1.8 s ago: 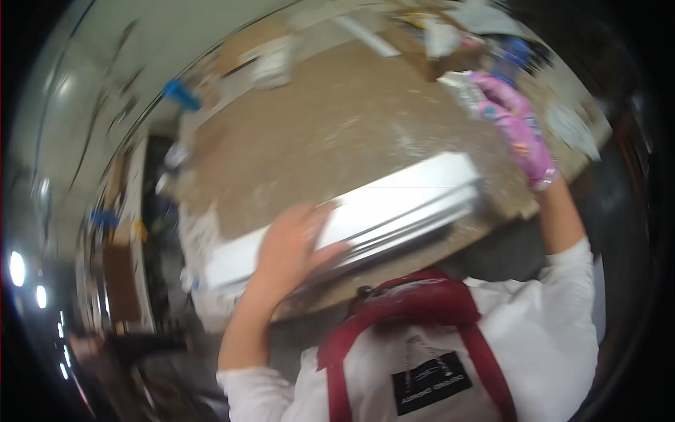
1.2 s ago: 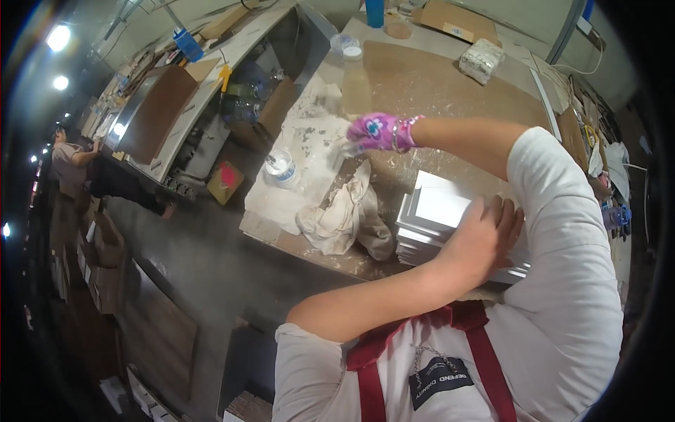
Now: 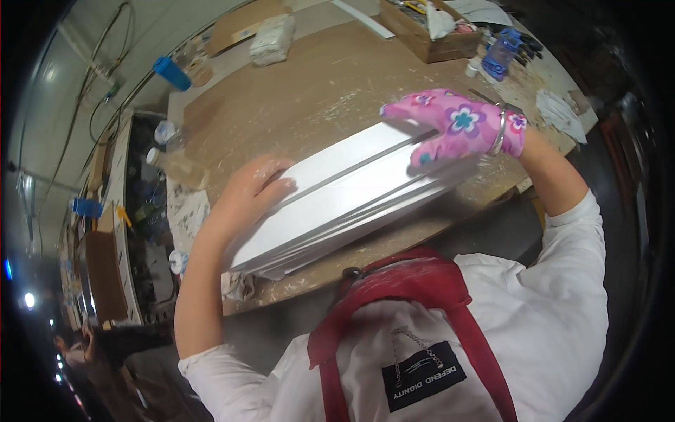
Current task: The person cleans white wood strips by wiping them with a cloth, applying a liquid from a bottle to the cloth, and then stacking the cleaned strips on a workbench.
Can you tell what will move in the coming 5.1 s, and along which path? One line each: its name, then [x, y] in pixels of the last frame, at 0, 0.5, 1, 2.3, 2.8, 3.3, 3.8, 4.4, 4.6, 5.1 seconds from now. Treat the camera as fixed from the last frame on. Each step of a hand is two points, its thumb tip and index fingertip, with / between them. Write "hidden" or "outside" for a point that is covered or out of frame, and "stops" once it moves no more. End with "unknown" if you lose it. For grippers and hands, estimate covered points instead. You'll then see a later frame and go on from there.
stack of white wood strips: [343, 198] [346, 198] [348, 188] [356, 203] [359, 202] [366, 213] [351, 206] [334, 155] [320, 127] [314, 112]
left hand: [289, 188]/[286, 167] [298, 244]/[297, 163] unknown
right hand: [415, 160]/[392, 109] [429, 188]/[410, 123] [375, 260]/[366, 259] [505, 161]/[493, 161] [456, 151]/[445, 153] [455, 162]/[443, 161] [439, 151]/[425, 158] [426, 104]/[412, 116] [409, 83]/[401, 92] [413, 78]/[410, 81]

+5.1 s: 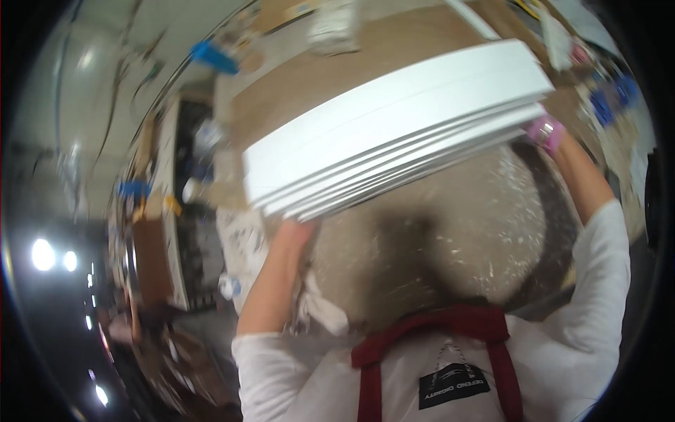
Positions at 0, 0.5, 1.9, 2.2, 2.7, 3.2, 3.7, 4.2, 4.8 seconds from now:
white wood strip: hidden hidden [417, 79] [425, 82] [415, 93] [456, 248] [451, 257] stops
cream wiping cloth: [316, 306] [316, 306] [486, 225] [490, 229] [543, 233] [595, 261] [510, 214] [563, 213] [407, 238]
left hand: [297, 190]/[304, 182] [276, 296]/[272, 289] [353, 148]/[340, 89] [369, 155]/[357, 91] [362, 140]/[365, 108] [433, 265]/[442, 248] [410, 277]/[411, 256] [406, 284]/[402, 256] [363, 280]/[345, 248]
right hand: [516, 98]/[510, 97] [555, 161]/[545, 153] [499, 259]/[502, 228] [507, 254]/[508, 225] [570, 235]/[569, 217] [604, 269]/[612, 254] [509, 236]/[510, 225] [560, 237]/[565, 221] [417, 276]/[417, 262]

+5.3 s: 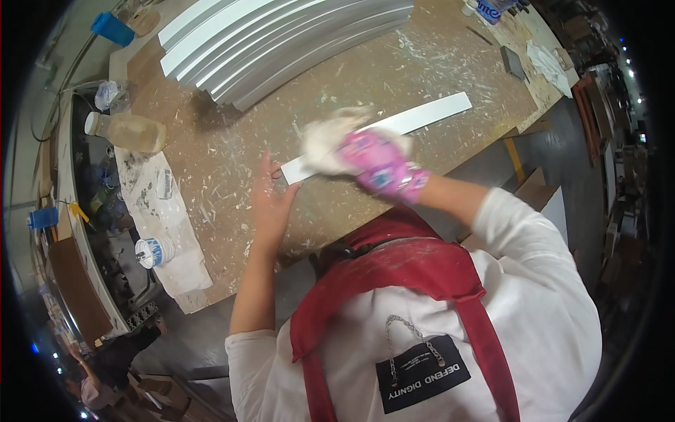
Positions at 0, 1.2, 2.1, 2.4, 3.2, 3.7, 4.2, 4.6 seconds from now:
cream wiping cloth: [343, 142] [297, 203] [387, 169] [362, 176] [363, 140] [367, 142] [288, 138] [386, 106]
clear bottle of yellowish liquid: [129, 132] [129, 132] [130, 132] [126, 137] [313, 161] [275, 156] [223, 141] [143, 125]
left hand: [297, 184]/[267, 153] [253, 201]/[254, 186] [134, 133]/[107, 146] [135, 128]/[119, 131] [305, 180]/[319, 140] [270, 157]/[303, 128] [223, 162]/[224, 121] [153, 118]/[124, 112]
right hand: [360, 160]/[353, 152] [338, 184]/[327, 122] [403, 159]/[389, 140] [381, 176]/[360, 147] [374, 136]/[372, 104] [389, 127]/[364, 114] [323, 105]/[284, 112] [434, 99]/[401, 93]

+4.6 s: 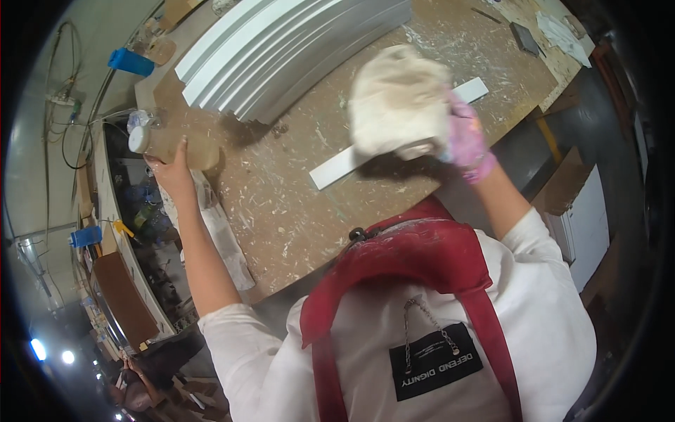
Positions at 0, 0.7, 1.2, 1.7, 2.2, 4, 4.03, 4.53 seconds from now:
cream wiping cloth: [399, 103] [336, 140] [359, 146] [366, 129] [532, 87] [353, 158] [363, 144] [440, 60]
left hand: [185, 140]/[157, 138] [322, 190]/[300, 161] [327, 185]/[302, 155] [326, 188]/[298, 160] [328, 194]/[311, 169] [332, 194]/[348, 196] [331, 194]/[349, 199] [330, 203]/[342, 202]
right hand: [444, 90]/[411, 89] [355, 171]/[343, 141] [362, 167]/[363, 161] [364, 154]/[364, 153] [523, 71]/[521, 66] [372, 179]/[361, 170] [381, 166]/[368, 156] [441, 87]/[437, 73]

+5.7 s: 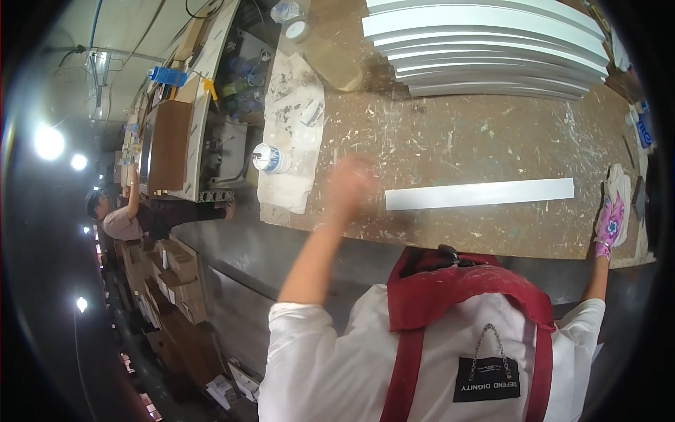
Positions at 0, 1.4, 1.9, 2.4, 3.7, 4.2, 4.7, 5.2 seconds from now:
white wood strip: [483, 193] [483, 193] [485, 189] [480, 186] [467, 184] [475, 194] stops
cream wiping cloth: [617, 200] [621, 207] [621, 207] [621, 207] [621, 207] [621, 207] [614, 197] [510, 188]
small whitish sanding pad: [312, 113] [548, 230] [596, 189] [594, 194] [618, 208] [491, 202] [296, 127] hidden
left hand: [372, 174]/[367, 163] [547, 236]/[552, 205] [517, 200]/[527, 174] [519, 199]/[527, 175] [519, 202]/[527, 178] [483, 213]/[499, 187] [304, 130]/[295, 120] [446, 212]/[456, 174]
right hand: [607, 202]/[614, 190] [558, 248]/[560, 223] [580, 193]/[589, 181] [577, 199]/[582, 185] [594, 213]/[600, 198] [496, 219]/[514, 178] [607, 201]/[619, 189] [515, 201]/[515, 194]

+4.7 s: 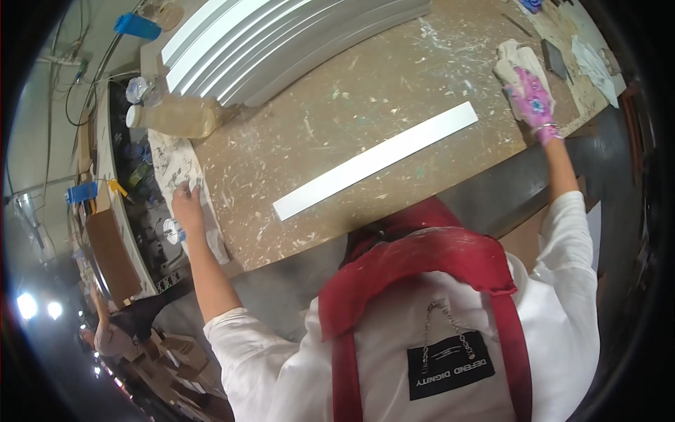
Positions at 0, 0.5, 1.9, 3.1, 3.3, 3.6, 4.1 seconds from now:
white wood strip: [378, 158] [372, 159] [400, 159] stops
white wood strip: hidden hidden outside [373, 150] [371, 150] [373, 151] [382, 159]
cream wiping cloth: [519, 74] [382, 137] [531, 88] [453, 85] [471, 71] [449, 97] [522, 100]
left hand: [196, 189]/[186, 185] [345, 192]/[332, 153] [218, 24]/[207, 7] [372, 170]/[360, 141] [373, 167]/[363, 139] [376, 168]/[365, 139] [396, 170]/[387, 143]
right hand: [514, 82]/[522, 64] [399, 143]/[398, 137] [520, 94]/[522, 83] [433, 103]/[436, 94] [463, 94]/[466, 91] [445, 108]/[446, 95] [529, 90]/[526, 81]

